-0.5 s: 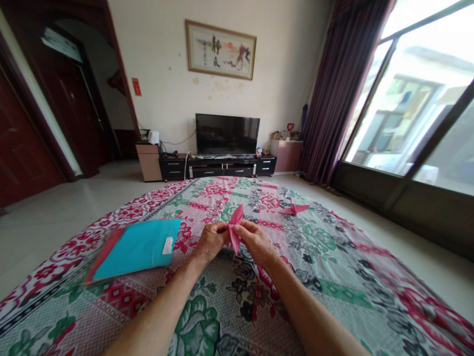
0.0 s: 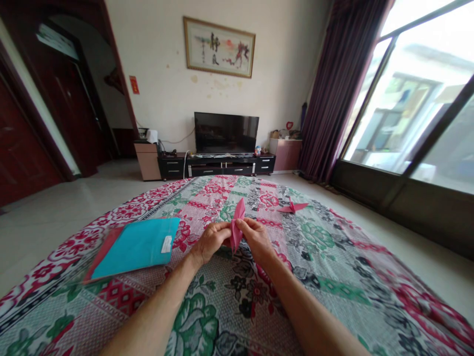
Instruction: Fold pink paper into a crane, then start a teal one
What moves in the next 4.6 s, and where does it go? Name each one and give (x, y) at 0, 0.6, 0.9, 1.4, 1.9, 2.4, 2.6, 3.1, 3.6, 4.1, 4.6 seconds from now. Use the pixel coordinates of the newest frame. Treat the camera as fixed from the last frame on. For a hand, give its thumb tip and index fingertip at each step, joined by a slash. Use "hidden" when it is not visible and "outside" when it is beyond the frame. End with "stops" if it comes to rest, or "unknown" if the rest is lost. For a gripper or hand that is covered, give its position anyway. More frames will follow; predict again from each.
left hand: (236, 230)/(242, 233) (235, 223)/(240, 229) (234, 223)/(239, 229) (232, 222)/(233, 226) (232, 224)/(231, 228) (229, 225)/(233, 225) (229, 226)/(233, 228) (231, 224)/(230, 230) stops

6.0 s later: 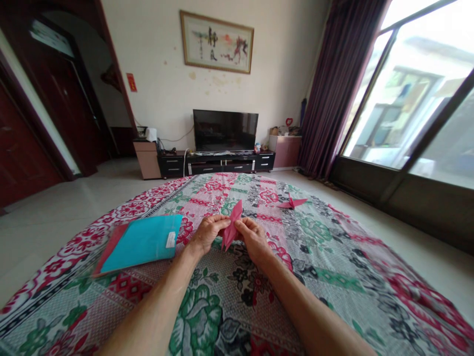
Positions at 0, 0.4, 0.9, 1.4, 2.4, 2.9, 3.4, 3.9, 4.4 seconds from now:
partly folded pink origami paper: (233, 224) (241, 215) (232, 215) (237, 219) (232, 229) (232, 232) (232, 235) (234, 228) (232, 229)
left hand: (233, 222)/(234, 224) (235, 220)/(238, 217) (230, 217)/(232, 225) (235, 220)/(238, 219) (231, 224)/(233, 219) (230, 225)/(233, 219) (228, 225)/(233, 223) (233, 224)/(234, 210) (232, 220)/(233, 217)
right hand: (236, 222)/(237, 229) (242, 217)/(240, 221) (239, 220)/(237, 216) (239, 219)/(237, 219) (236, 224)/(236, 223) (237, 224)/(237, 223) (239, 225)/(236, 222) (236, 223)/(238, 214) (236, 222)/(237, 212)

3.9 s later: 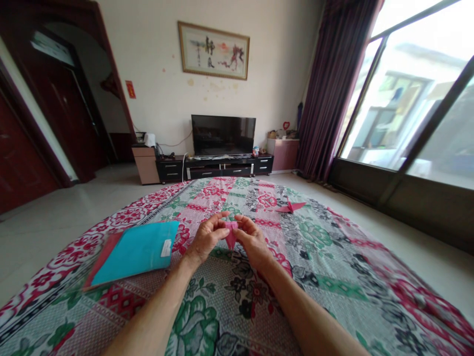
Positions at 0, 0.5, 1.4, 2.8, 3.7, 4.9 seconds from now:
left hand: (230, 229)/(231, 215) (229, 226)/(230, 222) (230, 226)/(232, 221) (233, 227)/(235, 227) (231, 229)/(237, 230) (233, 228)/(235, 226)
right hand: (233, 229)/(235, 218) (233, 227)/(234, 217) (233, 227)/(236, 223) (236, 227)/(236, 226) (241, 223)/(236, 227) (235, 227)/(236, 222)

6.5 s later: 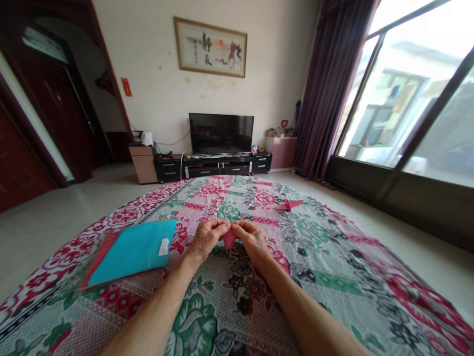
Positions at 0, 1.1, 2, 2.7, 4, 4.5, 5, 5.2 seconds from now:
partly folded pink origami paper: (229, 237) (225, 237) (225, 229) (229, 218) stops
left hand: (231, 225)/(230, 228) (229, 223)/(228, 227) (222, 219)/(224, 216) (228, 223)/(232, 220) (228, 223)/(231, 219) (228, 221)/(231, 216) stops

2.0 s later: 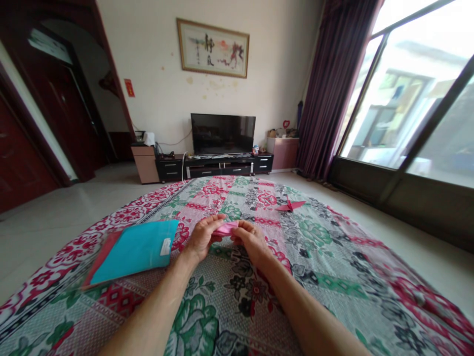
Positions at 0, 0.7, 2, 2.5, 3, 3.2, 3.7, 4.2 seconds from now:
partly folded pink origami paper: (227, 229) (231, 218) (230, 217) (229, 215) (230, 216) (228, 216) (227, 217) (230, 216)

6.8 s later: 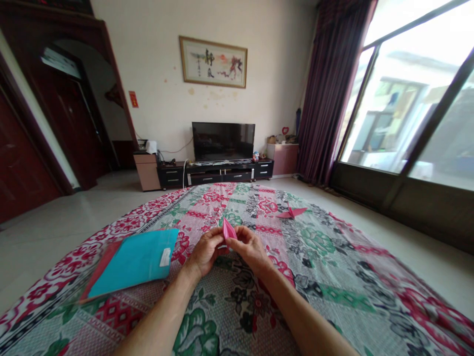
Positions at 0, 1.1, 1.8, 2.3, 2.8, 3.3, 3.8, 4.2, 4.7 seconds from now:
right hand: (229, 239)/(232, 236) (228, 243)/(231, 235) (235, 234)/(234, 238) (232, 235)/(232, 235) (239, 233)/(236, 233) (235, 236)/(237, 238) (233, 235)/(234, 236) (235, 234)/(234, 231) (232, 238)/(231, 234)

